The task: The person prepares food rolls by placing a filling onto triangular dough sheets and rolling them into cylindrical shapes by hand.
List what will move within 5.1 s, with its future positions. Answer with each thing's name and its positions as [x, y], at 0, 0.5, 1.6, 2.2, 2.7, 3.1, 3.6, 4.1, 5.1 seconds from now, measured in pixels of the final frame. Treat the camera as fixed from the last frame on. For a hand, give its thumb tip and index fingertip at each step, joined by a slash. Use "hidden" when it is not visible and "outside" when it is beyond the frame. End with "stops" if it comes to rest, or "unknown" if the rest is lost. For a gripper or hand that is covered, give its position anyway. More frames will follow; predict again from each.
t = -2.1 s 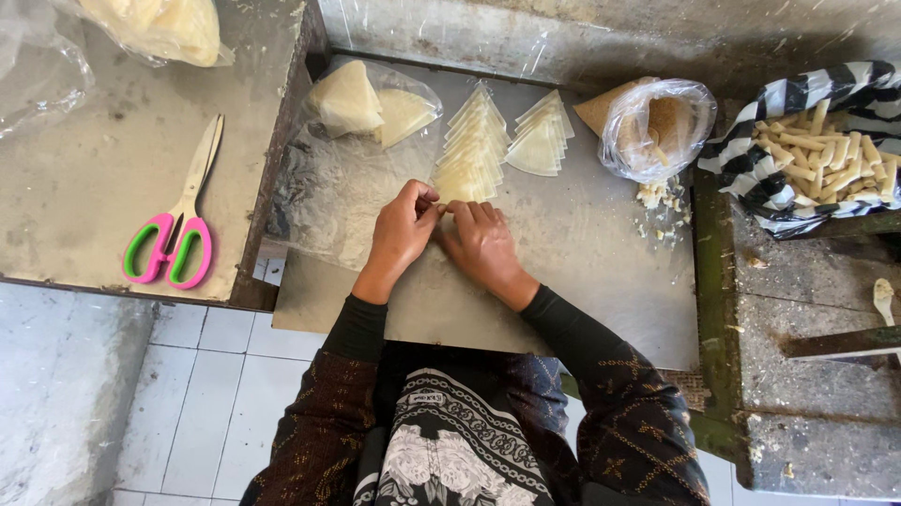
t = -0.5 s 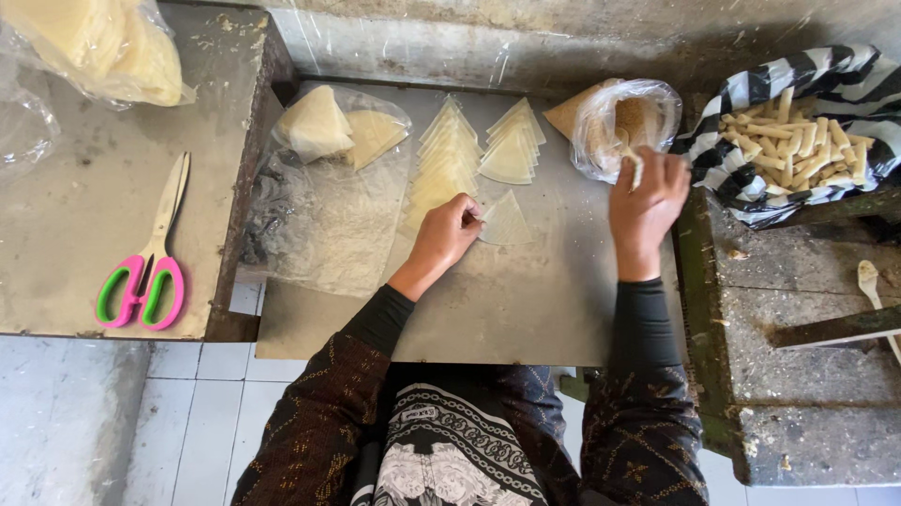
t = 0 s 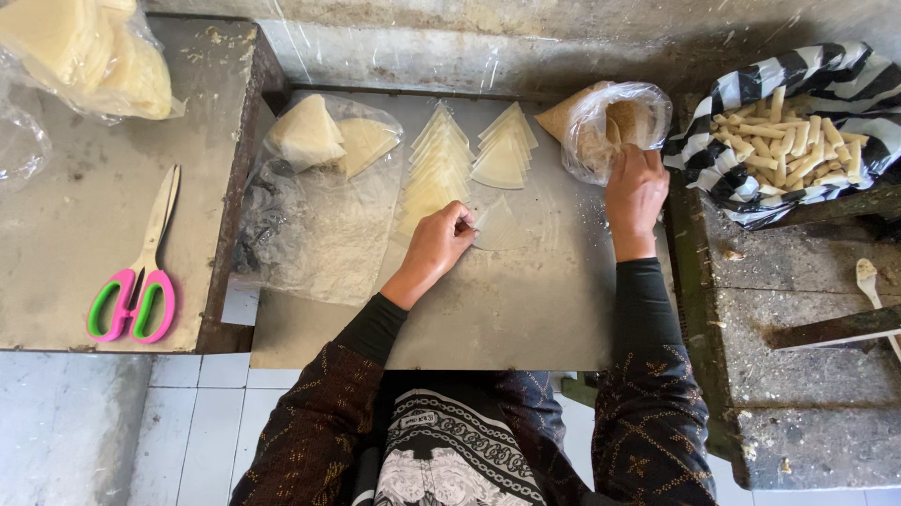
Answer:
small cream plastic spoon: [617, 138] [640, 140] [505, 228] [500, 230] [621, 158] [591, 151] stops
right hand: [624, 152]/[627, 147] [661, 157]/[655, 153] [542, 244]/[529, 230] [531, 247]/[522, 232] [644, 186]/[643, 185] [591, 180]/[602, 167] [512, 244]/[509, 237] [512, 231]/[506, 225] [494, 248]/[490, 234]

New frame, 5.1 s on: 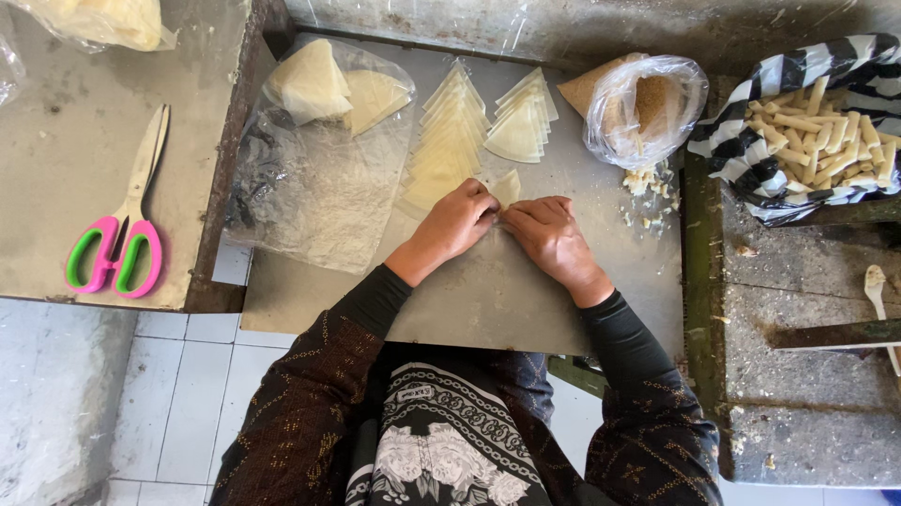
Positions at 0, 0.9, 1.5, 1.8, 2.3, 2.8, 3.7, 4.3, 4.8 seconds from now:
triangular dough sheet: [504, 195] [504, 214] [508, 204] [509, 203] [509, 206] [509, 204] [504, 214] [503, 191] [504, 190]
left hand: [494, 221]/[494, 208] [497, 217]/[494, 209] [498, 218]/[494, 211] [498, 212]/[493, 205] [498, 212]/[494, 203] [499, 200]/[495, 195] [493, 216]/[489, 208] [492, 196]/[497, 184] [494, 191]/[493, 184]
right hand: [511, 227]/[508, 213] [515, 220]/[511, 212] [508, 219]/[508, 212] [509, 221]/[511, 211] [509, 217]/[511, 210] [513, 212]/[514, 203] [516, 223]/[515, 215] [494, 210]/[511, 162] [516, 196]/[516, 183]

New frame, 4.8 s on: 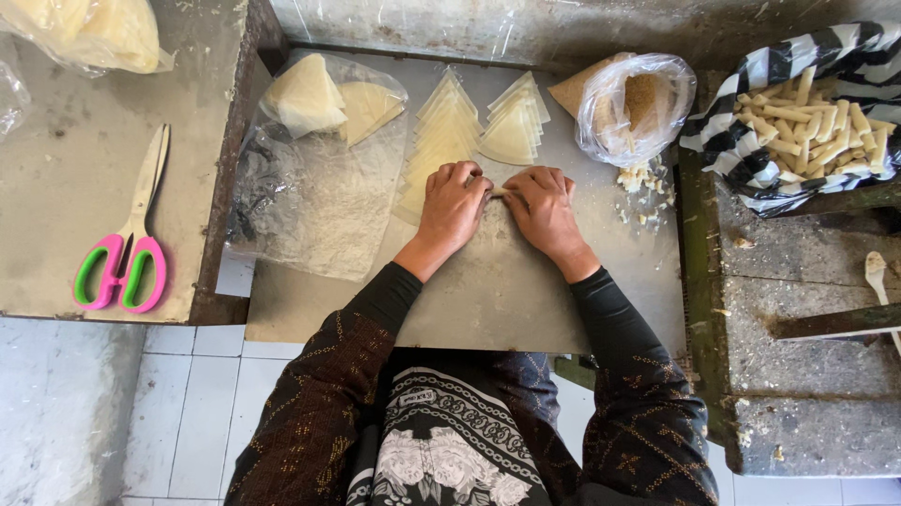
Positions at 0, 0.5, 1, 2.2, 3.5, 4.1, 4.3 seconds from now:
triangular dough sheet: hidden [431, 203] [431, 203] [539, 157] [498, 204] stops
left hand: [488, 194]/[487, 187] [415, 178]/[411, 173] [410, 215]/[390, 206] [447, 190]/[447, 188] [486, 204]/[476, 190] stops
right hand: [510, 198]/[509, 185] [801, 118]/[793, 121] [504, 212]/[506, 199] [525, 175]/[525, 174] [523, 193]/[503, 178] [655, 125]/[654, 122] [624, 138]/[634, 134]

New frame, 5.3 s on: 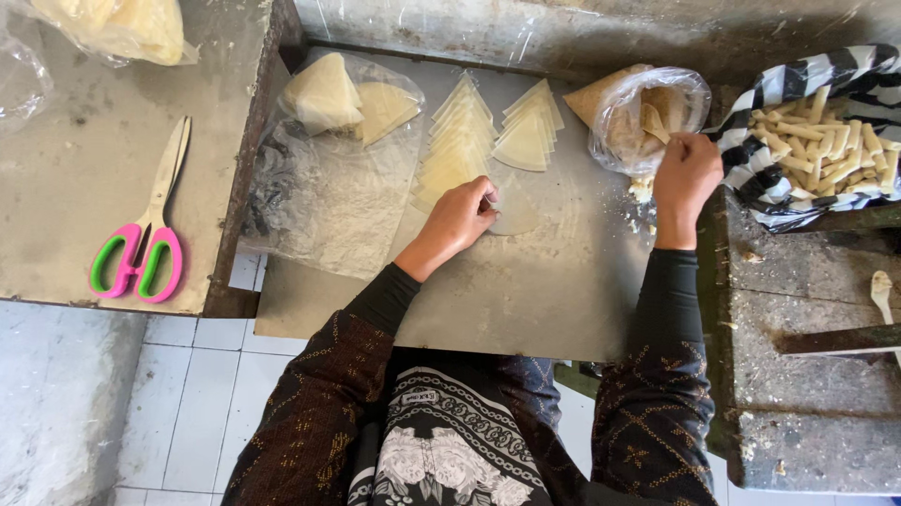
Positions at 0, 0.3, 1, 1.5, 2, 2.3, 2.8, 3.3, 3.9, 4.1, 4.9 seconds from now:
small cream plastic spoon: [657, 131] [688, 134] [530, 214] [528, 213] [529, 210] [547, 203] [673, 131] [647, 146] stops
right hand: [679, 145]/[677, 139] [707, 159]/[702, 153] [565, 222]/[560, 214] [555, 220]/[551, 214] [558, 218]/[555, 213] [581, 209]/[578, 205] [705, 140]/[705, 134] [535, 234]/[534, 222] [523, 222]/[522, 214] [519, 220]/[520, 210] [510, 238]/[509, 219]

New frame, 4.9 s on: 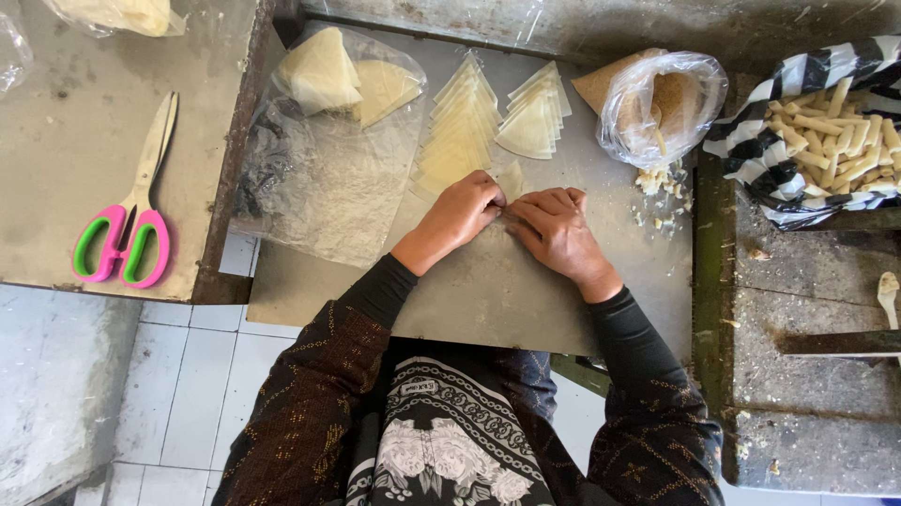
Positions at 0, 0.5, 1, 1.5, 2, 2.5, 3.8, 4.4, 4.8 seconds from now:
triangular dough sheet: [511, 188] [510, 187] [508, 211] [506, 210] [506, 205] [508, 203] [510, 194] [511, 191] [510, 204]
left hand: [499, 213]/[498, 203] [501, 214]/[500, 203] [503, 212]/[500, 204] [503, 209]/[501, 202] [502, 207]/[496, 201] [501, 201]/[493, 195] [503, 191]/[498, 190] [503, 195]/[498, 186] [496, 203]/[493, 197]
right hand: [514, 227]/[513, 208] [512, 219]/[515, 207] [523, 215]/[521, 207] [513, 219]/[517, 212] [513, 216]/[516, 210] [513, 211]/[516, 199] [520, 197]/[523, 190] [522, 198]/[523, 189] [522, 218]/[519, 194]

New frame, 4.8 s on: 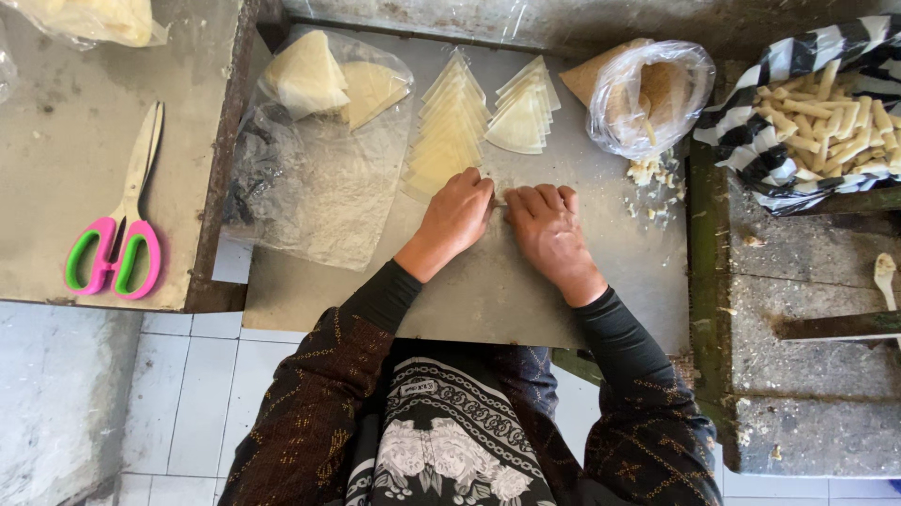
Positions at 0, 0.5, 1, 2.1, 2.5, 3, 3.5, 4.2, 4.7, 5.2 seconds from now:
triangular dough sheet: [500, 201] [498, 182] [500, 182] hidden hidden hidden hidden hidden hidden hidden
triangular dough sheet: hidden hidden hidden [439, 187] [449, 166] [478, 171] [509, 177] [508, 189] stops
small cream plastic spoon: [648, 125] [648, 125] [648, 125] [648, 125] [648, 125] [648, 125] [648, 125] [657, 106] [660, 117] [627, 152]
left hand: [486, 201]/[483, 195] [485, 187]/[483, 181] [491, 185]/[489, 179] [421, 196]/[411, 193] [431, 172]/[424, 169] [477, 175]/[475, 169] [488, 185]/[482, 176] [485, 190]/[479, 180] stops
right hand: [513, 214]/[508, 191] [495, 203]/[503, 157] [510, 189]/[511, 174] [465, 209]/[467, 184] [463, 173]/[464, 161] [535, 175]/[533, 166] [511, 201]/[509, 187] [664, 119]/[669, 120] [688, 132]/[678, 127] [652, 156]/[647, 150]

